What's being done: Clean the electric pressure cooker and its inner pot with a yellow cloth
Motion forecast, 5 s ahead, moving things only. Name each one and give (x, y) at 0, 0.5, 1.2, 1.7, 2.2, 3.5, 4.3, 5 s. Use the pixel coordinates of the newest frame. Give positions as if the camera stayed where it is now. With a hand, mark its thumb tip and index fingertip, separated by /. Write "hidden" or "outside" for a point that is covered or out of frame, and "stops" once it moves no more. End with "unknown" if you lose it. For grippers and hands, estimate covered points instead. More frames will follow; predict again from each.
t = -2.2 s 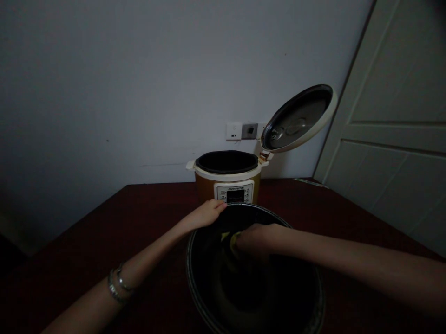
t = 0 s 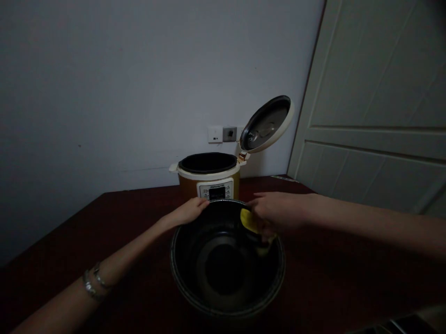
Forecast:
gold inner pot with black interior: (227, 263) (228, 256) (229, 250) (228, 256) (229, 257) (229, 256) (231, 258) (231, 265)
yellow cloth with dark backing: (255, 227) (251, 224) (195, 279) (233, 238) (257, 212) (240, 193) (212, 215) (240, 286)
left hand: (211, 202)/(209, 212) (208, 202)/(208, 208) (207, 202)/(205, 209) (208, 202)/(207, 211) (208, 202)/(208, 211) (233, 200)/(240, 197) (207, 222)/(221, 230) (229, 292)/(251, 281)
right hand: (263, 240)/(267, 236) (261, 228)/(262, 225) (193, 308)/(200, 298) unknown

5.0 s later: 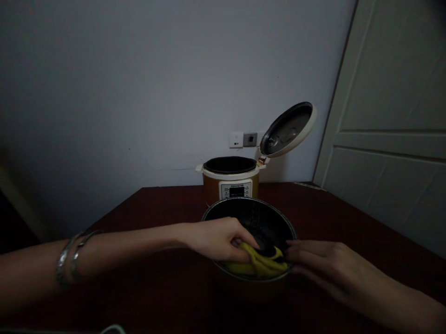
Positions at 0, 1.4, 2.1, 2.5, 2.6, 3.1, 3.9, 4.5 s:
gold inner pot with black interior: (249, 249) (248, 251) (249, 253) (277, 272) (279, 263) (258, 229) (254, 234) (259, 234)
yellow cloth with dark backing: (256, 262) (325, 230) (323, 238) (326, 228) (331, 226) (308, 181) (297, 189) (306, 182)
left hand: (247, 264)/(267, 261) (270, 291)/(250, 276) (275, 266)/(252, 266) (266, 212)/(240, 229) (258, 196)/(235, 218) (229, 171)/(212, 197) (234, 182)/(219, 205) (237, 186)/(223, 206)
right hand: (297, 264)/(282, 264) (328, 231)/(325, 226) (322, 235)/(319, 230) (322, 230)/(318, 221) (330, 227)/(322, 217) (312, 186)/(302, 175) (302, 196)/(298, 186) (303, 188)/(298, 178)

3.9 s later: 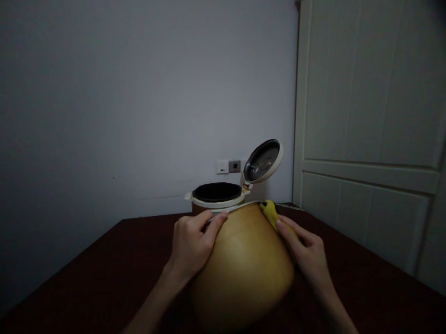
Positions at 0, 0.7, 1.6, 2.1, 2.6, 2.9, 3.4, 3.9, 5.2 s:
gold inner pot with black interior: (241, 263) (246, 263) (245, 252) (248, 225) (258, 242) (253, 255) (241, 248) (253, 248) (241, 258)
yellow cloth with dark backing: (274, 217) (278, 212) (283, 208) (281, 206) (279, 202) (277, 200) (272, 202) (217, 247) (271, 208)
left hand: (222, 215)/(210, 237) (225, 218)/(214, 238) (207, 204)/(196, 224) (195, 196)/(189, 218) (184, 195)/(199, 210) (212, 205)/(212, 223) (214, 202)/(207, 224) (222, 209)/(213, 228) (213, 208)/(207, 229)

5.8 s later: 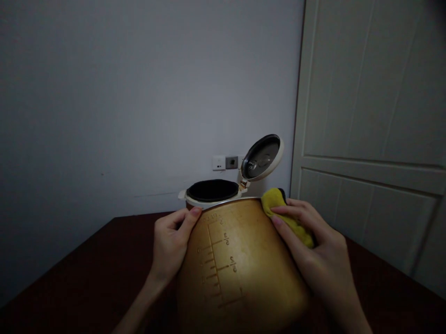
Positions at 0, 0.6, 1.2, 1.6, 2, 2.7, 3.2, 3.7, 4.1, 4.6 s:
gold inner pot with black interior: (239, 267) (245, 275) (245, 254) (249, 248) (244, 256) (228, 252) (236, 258) (226, 255) (231, 257) (232, 262)
yellow cloth with dark backing: (284, 214) (277, 234) (291, 216) (294, 202) (245, 198) (236, 202) (239, 215) (224, 226) (262, 206) (209, 234)
left hand: (198, 209)/(192, 234) (212, 215)/(201, 242) (195, 202)/(188, 225) unknown
right hand: (277, 220)/(273, 216) (274, 237)/(271, 208) (289, 205)/(277, 204) (277, 191)/(272, 189) (228, 194)/(227, 197) (241, 214)/(231, 196) (244, 223)/(235, 217) (228, 247)/(215, 234) (263, 218)/(251, 204) (219, 255)/(204, 244)

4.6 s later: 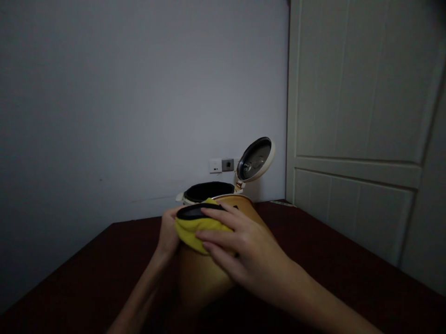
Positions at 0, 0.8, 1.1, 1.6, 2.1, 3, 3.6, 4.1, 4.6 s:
gold inner pot with black interior: (224, 254) (221, 254) (225, 254) (225, 255) (223, 255) (226, 258) (230, 248) (235, 246) (248, 261)
yellow cloth with dark backing: (201, 226) (199, 221) (245, 206) (258, 209) (244, 216) (233, 211) (273, 213) (290, 213) (293, 206)
left hand: (196, 214)/(194, 219) (195, 214)/(194, 220) (197, 205)/(190, 224) (195, 204)/(190, 223) (199, 205)/(191, 224) (200, 209)/(195, 226) (190, 201)/(187, 217) (183, 203)/(179, 219) unknown
right hand: (210, 244)/(197, 236) (211, 239)/(193, 232) (249, 214)/(236, 207) (257, 217)/(246, 209) (249, 222)/(235, 213) (239, 222)/(223, 209) (276, 224)/(271, 211) (282, 210)/(278, 207) (276, 203)/(274, 190)

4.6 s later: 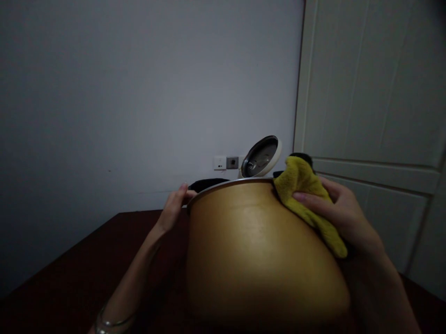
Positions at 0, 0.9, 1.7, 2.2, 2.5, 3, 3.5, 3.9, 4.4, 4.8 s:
gold inner pot with black interior: (258, 253) (242, 251) (236, 249) (231, 246) (236, 249) (231, 242) (230, 243) (220, 237) (230, 247) (226, 238)
yellow cloth with dark backing: (307, 199) (253, 212) (263, 218) (258, 228) (223, 229) (270, 232) (231, 253) (263, 236) (240, 218) (267, 219)
right hand: (289, 196)/(286, 184) (253, 226)/(252, 182) (264, 230)/(256, 211) (263, 249)/(248, 227) (226, 263)/(205, 249) (283, 252)/(270, 236) (246, 277)/(227, 275) (276, 255)/(262, 246) (246, 236)/(231, 222) (273, 239)/(264, 222)

